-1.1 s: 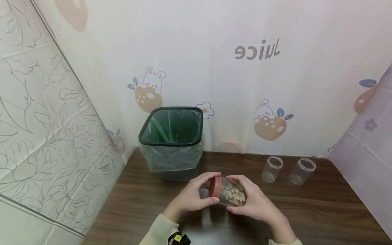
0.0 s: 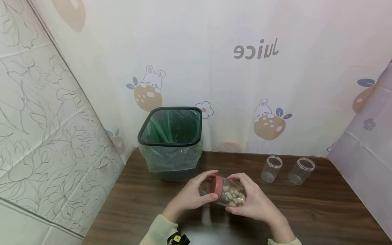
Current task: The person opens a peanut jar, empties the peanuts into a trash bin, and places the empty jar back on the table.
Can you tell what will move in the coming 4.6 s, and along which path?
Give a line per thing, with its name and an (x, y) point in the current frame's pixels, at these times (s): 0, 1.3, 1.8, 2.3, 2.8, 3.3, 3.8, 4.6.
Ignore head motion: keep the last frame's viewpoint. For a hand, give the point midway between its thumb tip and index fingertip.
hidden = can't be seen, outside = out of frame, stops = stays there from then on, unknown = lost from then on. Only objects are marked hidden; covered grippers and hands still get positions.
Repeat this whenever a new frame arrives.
left hand: (225, 185) (227, 192) (227, 192) (226, 189) (226, 187) (225, 186) (225, 187) (227, 193)

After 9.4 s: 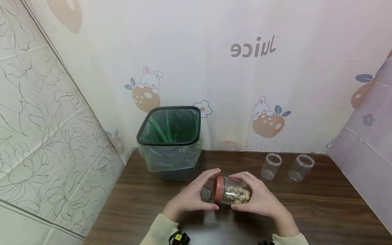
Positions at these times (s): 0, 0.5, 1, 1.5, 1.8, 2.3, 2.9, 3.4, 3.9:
clear plastic peanut jar: (237, 191) (237, 190) (237, 190) (237, 190) (237, 191) (237, 190) (241, 187) (246, 185) (253, 182)
left hand: (225, 191) (227, 193) (227, 192) (227, 191) (227, 191) (226, 187) (224, 182) (225, 185) (231, 194)
right hand: (237, 193) (237, 193) (237, 193) (237, 194) (237, 194) (237, 194) (243, 190) (249, 187) (258, 185)

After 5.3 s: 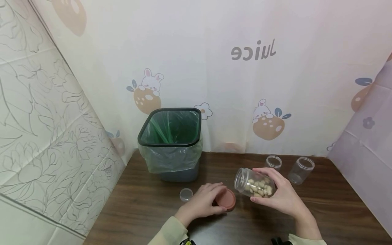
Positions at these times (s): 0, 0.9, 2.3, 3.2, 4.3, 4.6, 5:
clear plastic peanut jar: (255, 184) (258, 183) (248, 131) (214, 112) (198, 113) (196, 113) (194, 114)
left hand: (233, 199) (186, 180) (153, 130) stops
right hand: (259, 185) (262, 185) (254, 131) (221, 109) (206, 109) (204, 109) (202, 110)

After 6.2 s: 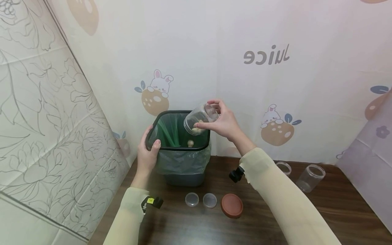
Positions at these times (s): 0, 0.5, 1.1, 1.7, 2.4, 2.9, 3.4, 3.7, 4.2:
clear plastic peanut jar: (201, 118) (200, 120) (197, 123) (196, 123) (196, 121) (207, 115) (237, 119) (248, 127) (250, 140)
right hand: (208, 113) (203, 114) (198, 117) (196, 119) (200, 113) (219, 107) (254, 114) (266, 121) (262, 136)

